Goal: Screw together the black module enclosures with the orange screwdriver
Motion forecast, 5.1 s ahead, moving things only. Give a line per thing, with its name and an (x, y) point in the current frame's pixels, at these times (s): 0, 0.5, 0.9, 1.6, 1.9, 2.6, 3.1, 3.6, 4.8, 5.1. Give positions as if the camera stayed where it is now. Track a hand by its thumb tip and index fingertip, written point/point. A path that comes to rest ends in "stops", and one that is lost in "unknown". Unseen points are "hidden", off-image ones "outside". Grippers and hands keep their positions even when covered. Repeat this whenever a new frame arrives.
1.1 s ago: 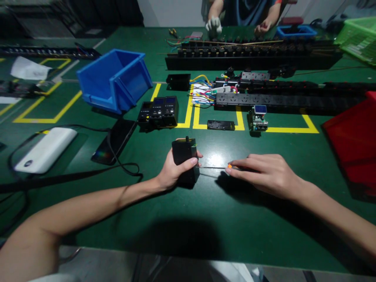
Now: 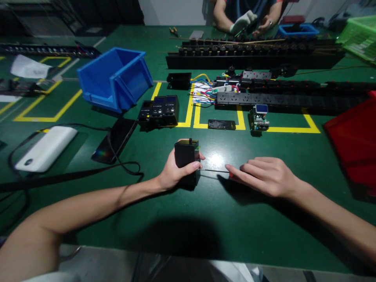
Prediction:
orange-handled screwdriver: (231, 173) (232, 164) (230, 168) (231, 164) (231, 168) (230, 168) (237, 167) stops
left hand: (201, 164)/(197, 153) (199, 163)/(192, 148) (199, 160)/(194, 151) (198, 161)/(194, 151) (200, 164)/(194, 150) (200, 161)/(193, 149) (203, 168)/(191, 144) (203, 170)/(191, 146) (203, 177)/(192, 149) (202, 178)/(192, 150)
right hand: (238, 175)/(227, 169) (237, 149)/(229, 161) (239, 175)/(227, 168) (236, 159)/(227, 164) (230, 168)/(226, 173) (240, 170)/(229, 165) (240, 173)/(230, 162) (240, 173)/(230, 165) (244, 173)/(235, 171) (249, 163)/(239, 166)

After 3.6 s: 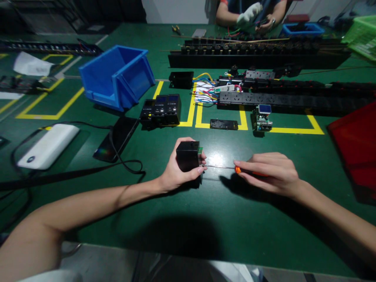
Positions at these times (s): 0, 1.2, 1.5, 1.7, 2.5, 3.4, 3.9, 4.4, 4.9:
orange-handled screwdriver: (239, 168) (240, 170) (241, 170) (240, 167) (241, 168) (234, 170) (229, 167) (230, 162) (232, 163)
left hand: (205, 170)/(194, 145) (205, 177)/(195, 149) (205, 178)/(194, 150) (205, 177)/(195, 149) (206, 174)/(195, 148) (205, 171)/(194, 147) (205, 167)/(192, 145) (202, 169)/(195, 146) (194, 149)/(198, 147)
right hand: (242, 174)/(233, 165) (247, 174)/(238, 172) (253, 164)/(242, 167) (251, 152)/(240, 165) (247, 177)/(240, 173) (234, 172)/(232, 174) (233, 172)/(229, 167) (234, 167)/(232, 162) (233, 170)/(231, 166)

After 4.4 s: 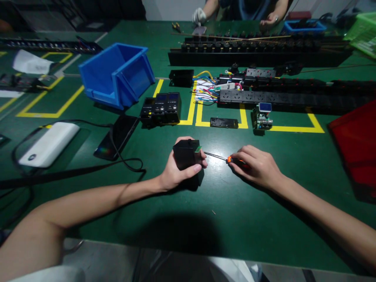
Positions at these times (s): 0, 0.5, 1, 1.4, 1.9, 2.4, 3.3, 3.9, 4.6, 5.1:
orange-handled screwdriver: (230, 160) (232, 162) (232, 162) (233, 164) (232, 165) (232, 171) (231, 170) (231, 169) (231, 154) (217, 156)
black module with green connector: (189, 160) (189, 153) (189, 152) (189, 153) (190, 157) (188, 160) (190, 161) (188, 160) (194, 160) (196, 157)
left hand: (202, 167)/(195, 144) (194, 147)/(198, 145) (196, 146)/(195, 140) (198, 148)/(195, 140) (200, 154)/(195, 133) (200, 155)/(196, 142) (200, 160)/(193, 142) (199, 155)/(196, 145) (204, 166)/(196, 143) (208, 168)/(199, 144)
right hand: (233, 165)/(232, 160) (233, 168)/(231, 164) (233, 167)/(234, 165) (233, 169)/(235, 168) (232, 169)/(231, 168) (237, 174)/(232, 175) (231, 167)/(226, 172) (238, 175)/(226, 169) (218, 169)/(218, 159) (205, 178)/(213, 167)

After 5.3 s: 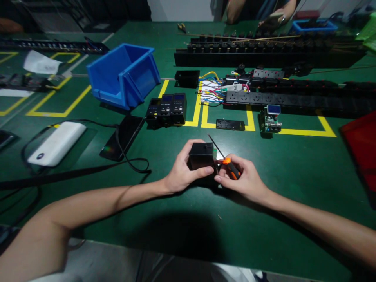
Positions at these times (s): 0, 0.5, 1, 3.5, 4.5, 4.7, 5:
black module with green connector: (202, 160) (204, 161) (209, 160) (142, 94) (209, 95) (207, 98) (200, 108)
left hand: (216, 171)/(206, 148) (216, 174)/(207, 149) (212, 169)/(205, 145) (157, 95)/(138, 87) (210, 99)/(201, 84) (208, 101)/(199, 88) (204, 100)/(196, 93)
right hand: (213, 182)/(222, 172) (212, 182)/(221, 172) (212, 182)/(220, 170) (219, 166)/(216, 161) stops

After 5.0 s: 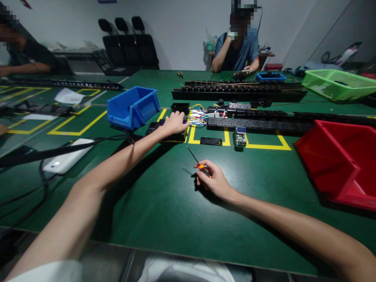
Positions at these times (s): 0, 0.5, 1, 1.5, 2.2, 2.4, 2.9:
black module with green connector: (183, 128) (180, 129) (176, 129) (174, 132) (174, 132) hidden hidden
empty black enclosure shell: (152, 129) hidden hidden hidden (185, 125) (186, 131) (179, 129)
left hand: (191, 124)/(186, 119) (185, 141)/(192, 122) (176, 141)/(185, 123) unknown

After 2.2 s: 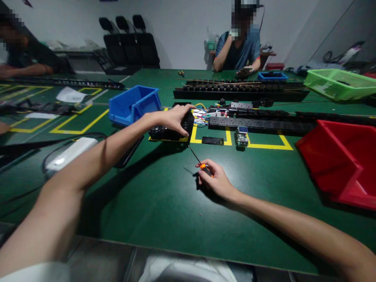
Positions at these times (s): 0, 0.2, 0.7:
empty black enclosure shell: (187, 124) (188, 130) (181, 128)
left hand: (186, 135)/(194, 108) (188, 141)/(196, 118) (181, 140)/(187, 119)

